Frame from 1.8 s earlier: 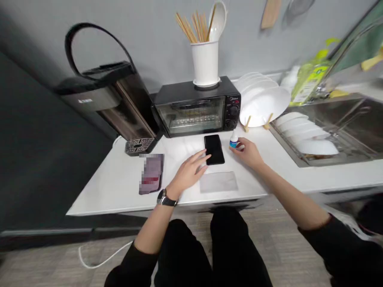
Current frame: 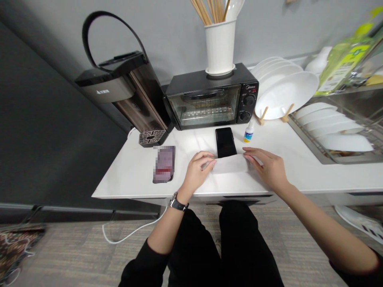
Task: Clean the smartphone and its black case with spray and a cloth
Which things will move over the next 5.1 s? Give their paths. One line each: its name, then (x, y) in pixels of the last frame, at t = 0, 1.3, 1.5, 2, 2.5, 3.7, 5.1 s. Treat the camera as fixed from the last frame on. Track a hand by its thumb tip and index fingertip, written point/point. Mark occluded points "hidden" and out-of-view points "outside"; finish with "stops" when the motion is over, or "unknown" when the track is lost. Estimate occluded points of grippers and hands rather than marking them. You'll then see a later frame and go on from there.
gray cleaning cloth: (230, 164) (230, 176) (230, 176) (232, 173) stops
small spray bottle with blue label: (249, 132) (249, 132) (249, 132) (249, 132) (249, 132) (246, 127) (243, 141)
left hand: (215, 161)/(217, 164) (221, 188)/(222, 169) (222, 188)/(223, 167) (225, 177)/(226, 159) (221, 185)/(221, 163) (243, 137)/(248, 119) (241, 135)/(233, 143)
right hand: (247, 157)/(242, 156) (243, 180)/(237, 166) (242, 183)/(235, 165) (237, 175)/(233, 156) (244, 185)/(238, 160) (241, 131)/(236, 130) (234, 140)/(236, 141)

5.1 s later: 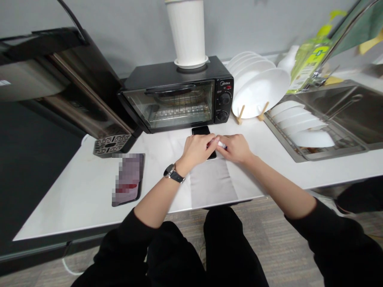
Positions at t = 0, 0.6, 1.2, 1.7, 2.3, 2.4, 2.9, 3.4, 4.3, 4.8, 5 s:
small spray bottle with blue label: (222, 144) (223, 139) (234, 166) (231, 159) (227, 152) (227, 150) (218, 143) (219, 148) (243, 130) (247, 128) (243, 126)
left hand: (219, 139)/(211, 148) (196, 121)/(194, 137) (202, 126)/(198, 140) (203, 126)/(198, 139) (205, 128)/(201, 140) (208, 131)/(202, 143) (212, 138)/(205, 148) (214, 139)/(201, 149) (207, 132)/(209, 142) (204, 131)/(205, 138) (199, 133)/(199, 137)
right hand: (212, 145)/(215, 144) (217, 141)/(215, 138) (226, 169)/(218, 154) (223, 165)/(214, 165) (223, 161)/(213, 155) (222, 153)/(216, 139) (212, 144)/(203, 130) (213, 149)/(204, 135) (250, 112)/(232, 125) (255, 107)/(239, 121) (235, 116)/(236, 117)

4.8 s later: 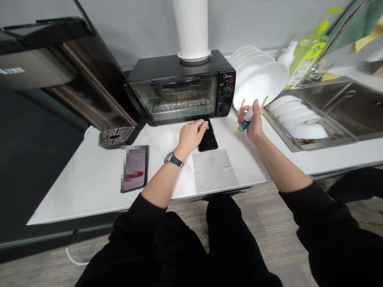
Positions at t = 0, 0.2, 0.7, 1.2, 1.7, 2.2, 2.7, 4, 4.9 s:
black smartphone: (207, 137) (207, 137) (203, 135) (204, 132) (209, 128) (211, 128) (211, 127) (207, 117) (187, 105)
black translucent phone case: hidden hidden hidden (204, 133) (209, 130) (211, 130) (211, 129) (209, 121) (210, 132)
left hand: (206, 123)/(207, 130) (201, 125)/(200, 129) (201, 130)/(194, 127) (204, 142)/(198, 128) (208, 141)/(205, 121) (208, 142)/(207, 120) (210, 140)/(207, 118) (210, 130)/(202, 104) (198, 120)/(183, 93)
right hand: (254, 100)/(239, 114) (235, 108)/(236, 110) (240, 128)/(257, 115) (206, 121)/(210, 124) (214, 113)/(209, 125) (218, 111)/(212, 123) (220, 110)/(210, 122) (217, 112)/(212, 117) (223, 113)/(222, 118)

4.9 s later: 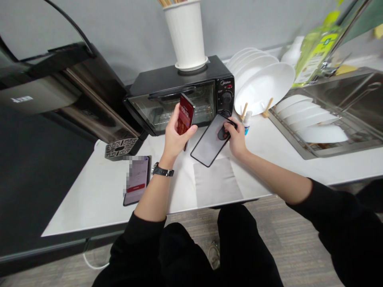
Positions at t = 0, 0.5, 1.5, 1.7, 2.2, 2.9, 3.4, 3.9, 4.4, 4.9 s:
gray cleaning cloth: (217, 182) (217, 182) (217, 182) (220, 182) (226, 175) (213, 180) (233, 167) (209, 178) (228, 165) (205, 180)
black smartphone: (186, 116) (201, 142) stops
black translucent phone case: (211, 140) (213, 146) (196, 163) (192, 172) (212, 176) (224, 174) (218, 175) (221, 171) (216, 174) (220, 172)
left hand: (198, 129)/(182, 103) (205, 149)/(209, 138) (195, 179)/(187, 154) (190, 188)/(183, 165) (215, 194)/(207, 160) (213, 193)/(206, 159) (212, 191)/(205, 158) (208, 189)/(203, 159) (211, 189)/(203, 158) (208, 189)/(203, 159)
right hand: (224, 121)/(224, 125) (221, 125)/(222, 128) (220, 161)/(219, 149) (230, 170)/(230, 170) (228, 176)/(225, 177) (215, 205)/(204, 189) (225, 189)/(227, 166) (207, 204)/(205, 183) (212, 189)/(228, 162) (203, 213)/(203, 183)

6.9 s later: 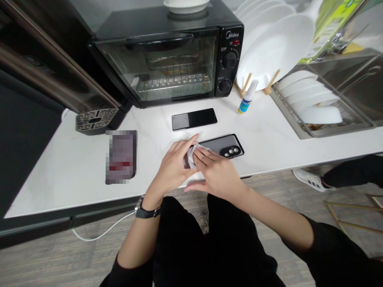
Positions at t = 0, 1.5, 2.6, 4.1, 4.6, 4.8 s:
gray cleaning cloth: (194, 155) (208, 156) (212, 154) (226, 143) (193, 158) (207, 155)
right hand: (183, 194)/(194, 155) (209, 181)/(214, 156) (209, 184)/(218, 155) (213, 168)/(228, 140) (183, 196)/(193, 159) (207, 186)/(213, 156)

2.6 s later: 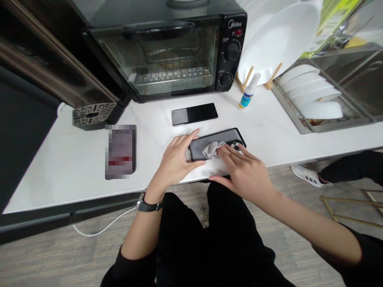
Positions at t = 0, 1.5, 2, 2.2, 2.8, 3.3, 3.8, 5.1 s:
gray cleaning cloth: (213, 149) (227, 137) (194, 153) (208, 150) (201, 142) (221, 144) (201, 142) (213, 134)
right hand: (210, 178)/(219, 150) (213, 162)/(229, 135) (184, 190)/(194, 154) (208, 181)/(214, 151) (186, 167)/(202, 145) (221, 167)/(228, 146) (189, 169)/(203, 149) (201, 162)/(216, 140)

